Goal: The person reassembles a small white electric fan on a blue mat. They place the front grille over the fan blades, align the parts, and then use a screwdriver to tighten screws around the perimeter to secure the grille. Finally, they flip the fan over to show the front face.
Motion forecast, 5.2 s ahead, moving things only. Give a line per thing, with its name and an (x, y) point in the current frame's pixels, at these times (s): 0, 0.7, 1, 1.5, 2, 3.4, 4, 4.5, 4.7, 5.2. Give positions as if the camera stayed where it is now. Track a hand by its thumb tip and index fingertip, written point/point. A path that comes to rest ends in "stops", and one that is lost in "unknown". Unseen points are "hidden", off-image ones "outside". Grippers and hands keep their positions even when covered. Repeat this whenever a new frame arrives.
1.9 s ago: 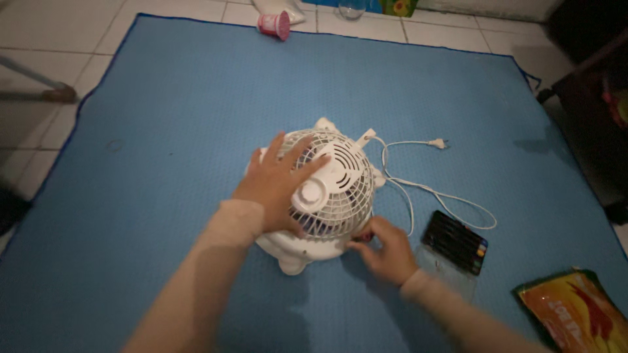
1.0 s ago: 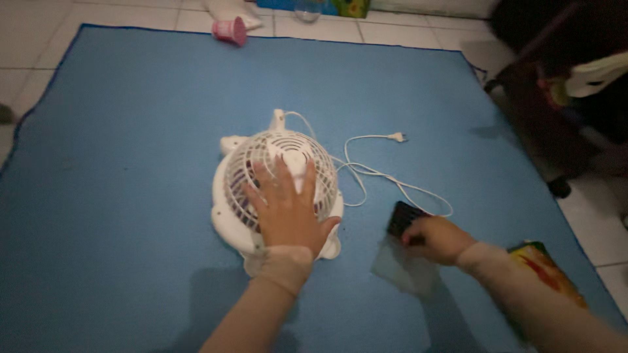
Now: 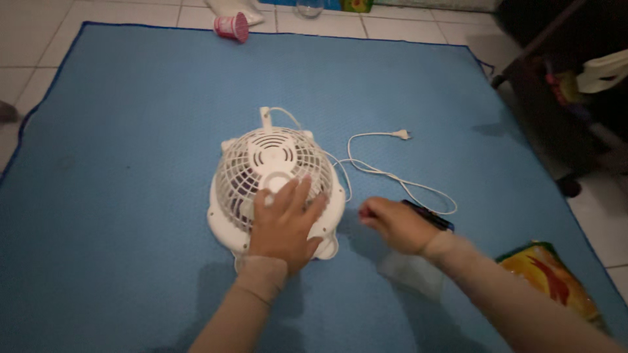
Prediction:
small black screwdriver with red cap: (365, 215) (351, 235) (345, 244) (334, 261) (337, 238) (342, 230) (336, 237) stops
left hand: (317, 241)/(322, 197) (317, 256)/(328, 218) (321, 247)/(329, 221) (321, 249)/(327, 224) (320, 224)/(323, 200) (315, 221)/(320, 204) (318, 245)/(325, 238) (332, 245)/(334, 233) (328, 240)/(333, 234) (328, 249)/(340, 230)
right hand: (365, 225)/(366, 221) (332, 240)/(327, 232) (327, 244)/(326, 232) (332, 255)/(324, 245) (333, 243)/(326, 238) (336, 234)/(338, 231) (327, 246)/(334, 235) (325, 242)/(328, 230) (334, 243)/(328, 232) (329, 251)/(330, 232)

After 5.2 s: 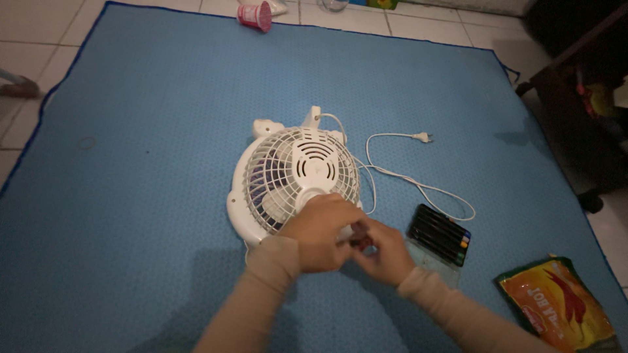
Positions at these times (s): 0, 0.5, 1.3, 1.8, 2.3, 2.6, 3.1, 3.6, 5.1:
small black screwdriver with red cap: (357, 239) (359, 239) (364, 244) (360, 238) (370, 237) (366, 244) (366, 245) stops
left hand: (351, 250)/(365, 231) (350, 242)/(363, 234) (355, 247)/(367, 242) (356, 249)/(368, 237) (349, 238)/(369, 231) (356, 244)/(374, 244) (363, 248)/(367, 235) (350, 250)/(377, 241) (359, 250)/(365, 244)

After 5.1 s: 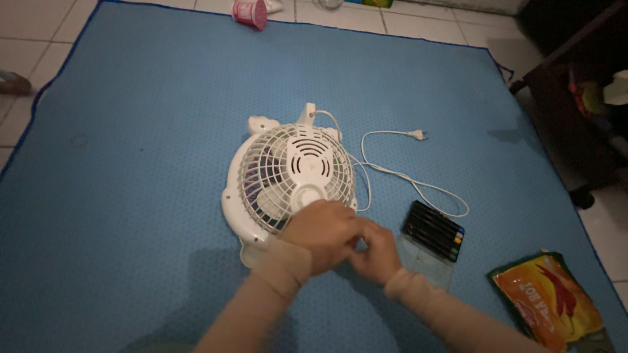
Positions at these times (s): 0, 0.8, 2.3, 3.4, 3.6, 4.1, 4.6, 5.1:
small black screwdriver with red cap: (357, 245) (349, 234) (337, 241) (350, 230) (344, 234) (341, 235) (345, 245) (352, 236)
left hand: (352, 245)/(358, 239) (318, 212)/(333, 185) (328, 231)/(319, 158) (328, 217)/(316, 160) (328, 216)/(315, 159) (329, 215)/(315, 161) (341, 254)/(345, 235) (345, 242)/(353, 232)
right hand: (341, 248)/(344, 233) (335, 242)/(348, 234) (337, 247)/(334, 239) (347, 229)/(349, 225) (338, 239)/(338, 232) (339, 240)/(331, 235) (335, 247)/(334, 233) (343, 239)/(339, 231)

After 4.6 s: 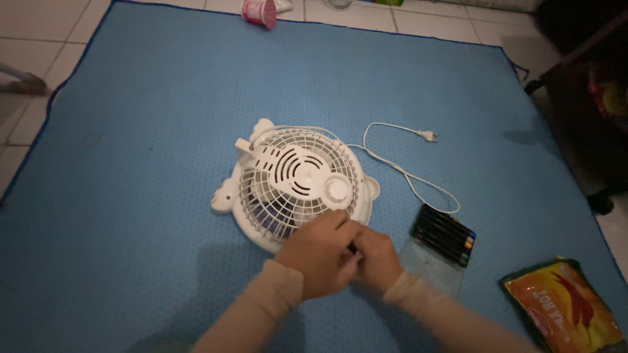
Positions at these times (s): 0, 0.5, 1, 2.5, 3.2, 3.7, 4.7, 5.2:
small black screwdriver with red cap: (352, 250) (359, 241) (354, 241) (359, 246) (449, 256) (439, 258) (367, 237) (367, 230)
left hand: (348, 260)/(353, 241) (353, 247)/(361, 237) (354, 250)/(353, 236) (351, 253)/(361, 237) (355, 217)/(349, 153) (366, 200)/(354, 159) (349, 247)/(349, 239) (342, 240)/(335, 238)
right hand: (342, 251)/(342, 237) (350, 243)/(346, 235) (347, 245)/(347, 233) (349, 245)/(347, 235) (444, 266)/(442, 259) (436, 264)/(434, 259) (349, 245)/(345, 241) (345, 238)/(342, 235)

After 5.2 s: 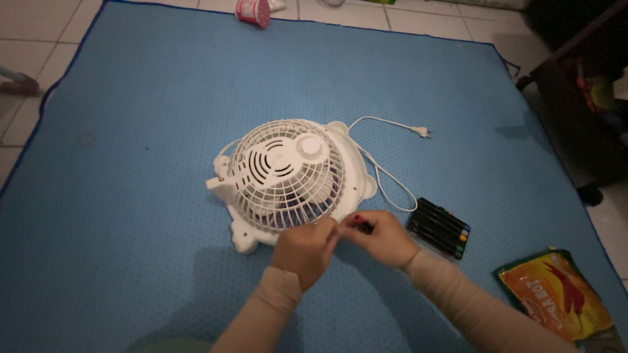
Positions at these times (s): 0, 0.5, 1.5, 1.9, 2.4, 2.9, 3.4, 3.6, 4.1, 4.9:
small black screwdriver with red cap: (363, 225) (356, 226) (345, 229) (351, 224) (351, 224) (361, 222) (357, 223) (355, 231) (358, 228) (365, 233)
left hand: (339, 234)/(332, 233) (315, 209)/(320, 191) (335, 215)/(341, 201) (341, 223)/(341, 203) (338, 225)/(342, 204) (334, 215)/(340, 202) (337, 217)/(341, 203) (339, 219)/(343, 203) (360, 228)/(360, 221) (361, 243)/(361, 227)
right hand: (342, 232)/(339, 230) (345, 231)/(343, 224) (349, 231)/(344, 227) (342, 230)/(346, 222) (341, 231)/(350, 222) (359, 222)/(357, 220) (350, 229)/(351, 224) (349, 239)/(352, 230) (347, 231)/(350, 220) (351, 236)/(354, 224)

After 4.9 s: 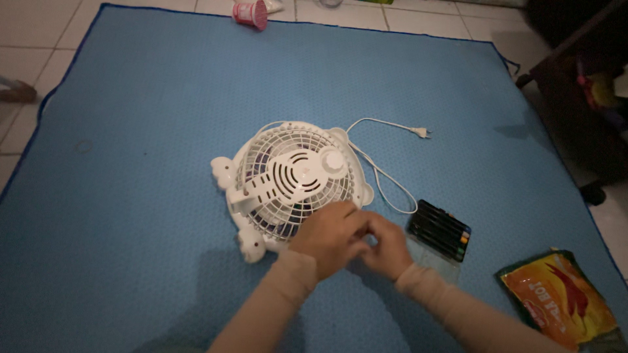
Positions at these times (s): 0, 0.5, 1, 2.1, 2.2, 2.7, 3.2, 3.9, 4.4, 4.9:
small black screwdriver with red cap: (365, 236) (367, 236) (364, 238) (374, 233) (371, 233) (363, 235) (370, 235) (364, 231) (358, 230) (399, 210)
left hand: (361, 247)/(361, 231) (350, 242)/(369, 230) (357, 239)/(368, 233) (358, 234)/(370, 231) (356, 237)/(373, 228) (362, 237)/(362, 230) (355, 237)/(380, 223) (347, 237)/(359, 229) (363, 235)/(358, 221) (355, 217)/(354, 199)
right hand: (350, 239)/(353, 227) (354, 240)/(348, 234) (348, 240)/(357, 232) (357, 239)/(351, 230) (356, 236)/(351, 228) (351, 239)/(353, 228) (356, 234)/(350, 224) (353, 238)/(347, 229) (352, 236)/(346, 223) (392, 215)/(397, 216)

